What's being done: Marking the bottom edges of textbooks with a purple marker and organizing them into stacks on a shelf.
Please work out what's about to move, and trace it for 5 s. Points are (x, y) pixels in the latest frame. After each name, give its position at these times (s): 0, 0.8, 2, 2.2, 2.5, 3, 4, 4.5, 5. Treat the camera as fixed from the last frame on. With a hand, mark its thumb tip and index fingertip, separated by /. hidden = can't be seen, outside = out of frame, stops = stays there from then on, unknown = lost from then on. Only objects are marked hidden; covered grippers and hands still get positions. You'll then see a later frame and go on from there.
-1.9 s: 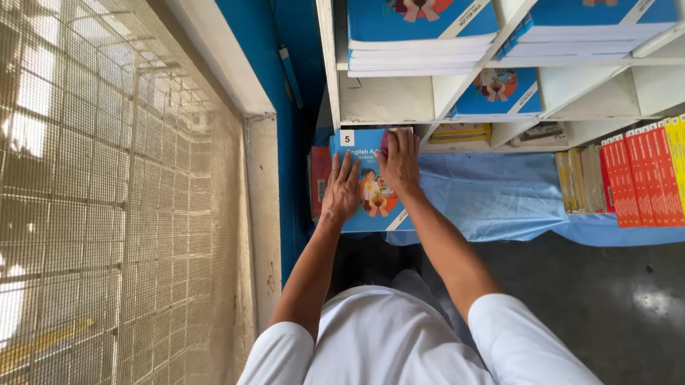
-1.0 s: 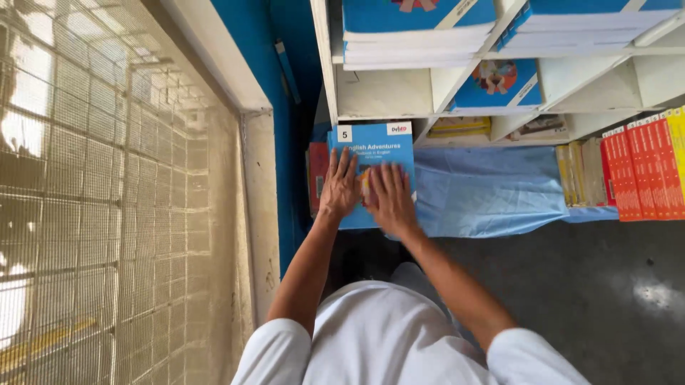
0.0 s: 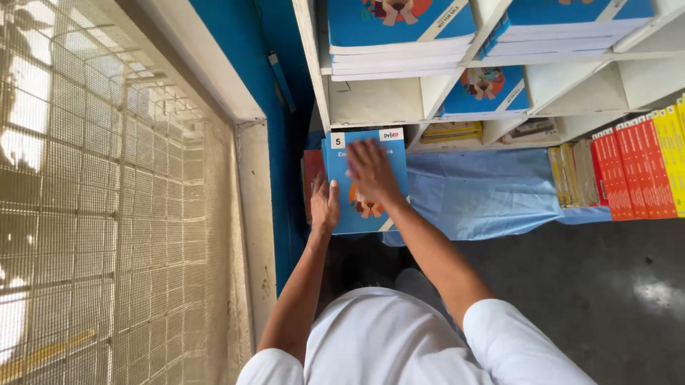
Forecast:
blue English Adventures textbook: (369, 180) (374, 172) (363, 180) (364, 181) (363, 181) (369, 183) (367, 173) (371, 165) (358, 158)
purple cloth: (362, 160) (430, 175) (377, 207) (379, 173) (372, 156) (354, 166) (383, 174) (419, 134) (417, 139)
left hand: (334, 182)/(331, 173) (339, 164)/(324, 146) (352, 180)/(344, 158) (353, 181)/(345, 158) (351, 181)/(345, 159) (353, 181)/(337, 158) (354, 178)/(347, 166) (346, 157)/(337, 148) (323, 153)/(311, 143)
right hand: (347, 172)/(349, 145) (412, 192)/(409, 156) (363, 230)/(369, 198) (364, 190)/(368, 162) (357, 169)/(364, 142) (344, 187)/(338, 156) (381, 185)/(376, 158) (406, 153)/(394, 128) (401, 141)/(406, 125)

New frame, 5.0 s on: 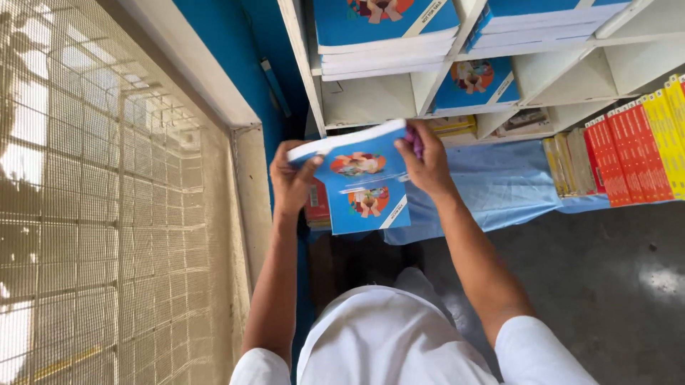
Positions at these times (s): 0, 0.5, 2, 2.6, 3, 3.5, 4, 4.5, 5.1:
blue English Adventures textbook: (355, 160) (374, 170) (354, 168) (359, 164) (368, 184) (370, 170) (368, 170) (368, 173) (427, 183)
purple cloth: (413, 139) (314, 170) (386, 144) (409, 182) (417, 199) (387, 240) (367, 222) (376, 211) (376, 211)
left hand: (321, 157)/(309, 148) (320, 179)/(316, 166) (330, 168)/(322, 161) (325, 154)/(315, 139) (362, 234)/(358, 177) (355, 205)/(364, 183) (352, 208)/(360, 184) (353, 208)/(361, 186) (415, 211)/(426, 193)
right hand: (397, 142)/(401, 126) (319, 171)/(310, 152) (381, 152)/(370, 133) (393, 181)/(396, 173) (401, 201)/(401, 199) (392, 236)/(379, 225) (361, 229)/(368, 202) (389, 209)/(377, 183) (458, 211)/(439, 191)

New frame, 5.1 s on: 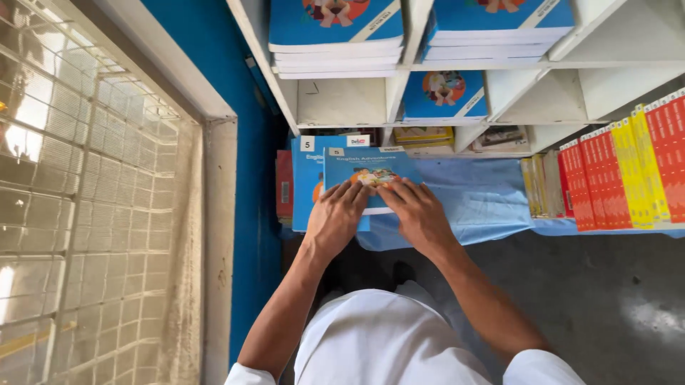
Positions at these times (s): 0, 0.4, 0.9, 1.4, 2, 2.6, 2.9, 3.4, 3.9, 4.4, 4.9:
blue English Adventures textbook: (372, 179) (460, 168) (450, 114) (446, 89) (440, 87) (440, 87) (451, 88) stops
blue English Adventures textbook: (316, 182) (316, 182) (316, 182) (316, 182) (316, 182) (316, 182) (316, 182) (336, 180) (329, 180) stops
purple cloth: (338, 207) (338, 207) (338, 207) (338, 207) (338, 207) (338, 207) (338, 207) (339, 199) (345, 160) (341, 202) (339, 173)
left hand: (357, 205)/(368, 188) (445, 200)/(455, 180) (436, 155)/(445, 134) (428, 127)/(437, 102) (431, 121)/(434, 92) (426, 124)/(430, 96) (407, 152)/(407, 126) (332, 185)/(330, 166) (317, 188)/(318, 169) stops
right hand: (402, 210)/(382, 187) (491, 202)/(476, 181) (473, 152)/(462, 134) (458, 135)/(458, 104) (451, 120)/(453, 91) (448, 122)/(450, 93) (413, 147)/(419, 119) (332, 208)/(340, 182) (333, 170)/(344, 146) (329, 217)/(332, 193) (324, 186)/(331, 159)

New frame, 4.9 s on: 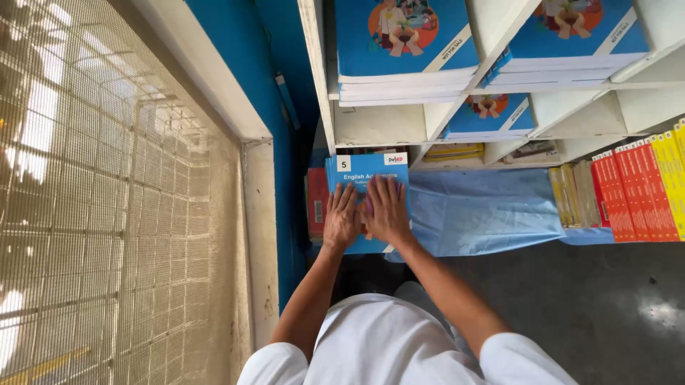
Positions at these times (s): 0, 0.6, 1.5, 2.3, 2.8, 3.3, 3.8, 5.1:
blue English Adventures textbook: (372, 201) (373, 201) (379, 201) (366, 209) (367, 207) (367, 210) (369, 207) (388, 179)
purple cloth: (379, 194) (370, 190) (367, 206) (388, 221) (384, 174) (373, 203) (351, 234) (341, 187)
left hand: (357, 209)/(354, 189) (358, 205)/(350, 187) (331, 205)/(343, 200) (354, 208)/(350, 186) (355, 208)/(349, 185) (355, 207)/(350, 186) (355, 206)/(345, 184) (350, 185)/(347, 175)
right hand: (365, 207)/(372, 180) (359, 204)/(362, 174) (343, 223)/(367, 193) (387, 227)/(390, 208) (370, 189)/(377, 163) (365, 211)/(365, 185) (341, 252)/(338, 224) (340, 190)/(333, 160)

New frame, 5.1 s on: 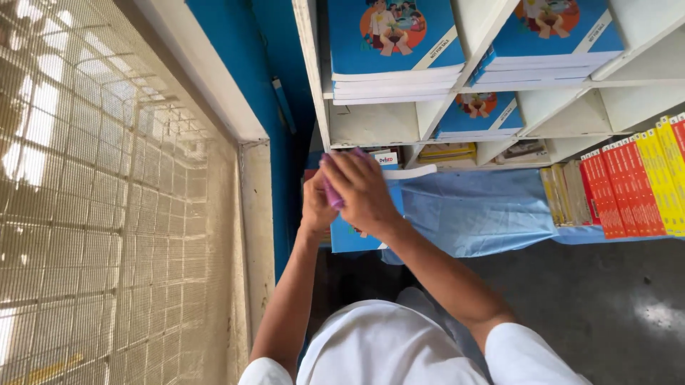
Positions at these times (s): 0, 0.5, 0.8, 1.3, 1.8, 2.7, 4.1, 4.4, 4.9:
blue English Adventures textbook: (383, 176) (365, 180) (365, 177) (376, 184) (365, 191) (370, 174) (359, 192) (362, 206) (363, 196)
purple cloth: (337, 184) (412, 170) (425, 161) (320, 197) (406, 183) (323, 188) (406, 206) (404, 211) (410, 227)
left hand: (347, 184)/(343, 174) (345, 175)/(334, 169) (338, 176)/(330, 168) (327, 192)/(323, 170) (333, 195)/(327, 189) (326, 189)/(327, 186) (325, 169)/(318, 159) (335, 190)/(325, 165) (344, 232)/(360, 209)
right hand: (336, 187)/(329, 158) (404, 163)/(406, 140) (409, 156)/(406, 145) (326, 193)/(316, 177) (407, 184)/(404, 161) (333, 184)/(314, 164) (390, 205)/(392, 198) (391, 212)/(393, 217) (404, 217)/(398, 214)

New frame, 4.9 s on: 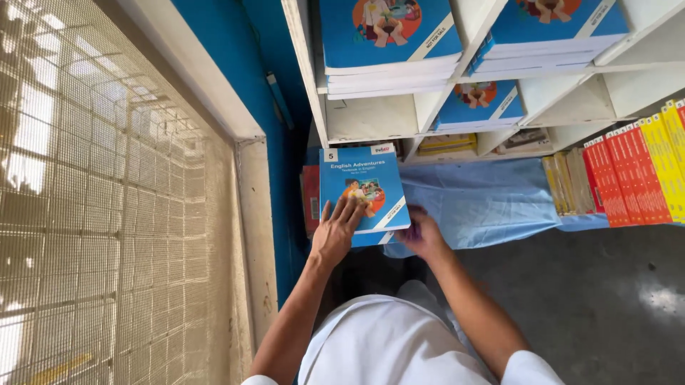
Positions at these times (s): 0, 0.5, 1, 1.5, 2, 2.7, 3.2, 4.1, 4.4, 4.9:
blue English Adventures textbook: (364, 189) (366, 183) (364, 184) (367, 185) (439, 193) (526, 147) (502, 107) (483, 90) stops
purple cloth: (412, 219) (365, 232) (370, 218) stops
left hand: (346, 226)/(361, 202) (352, 214)/(360, 192) (351, 213)/(361, 193) (346, 214)/(355, 195) (412, 229)/(427, 205) (505, 188)/(519, 171) (487, 155)/(492, 125) (469, 121)/(475, 92) (468, 119)/(475, 90) (473, 128)/(474, 97)
right hand: (407, 209)/(400, 206) (353, 245)/(359, 212) (378, 235)/(382, 201) (390, 216)/(373, 197) (465, 224)/(447, 205) (548, 187)/(537, 171) (522, 137)/(512, 122) (492, 119)/(492, 91) (490, 118)/(491, 90) (486, 123)/(492, 91)

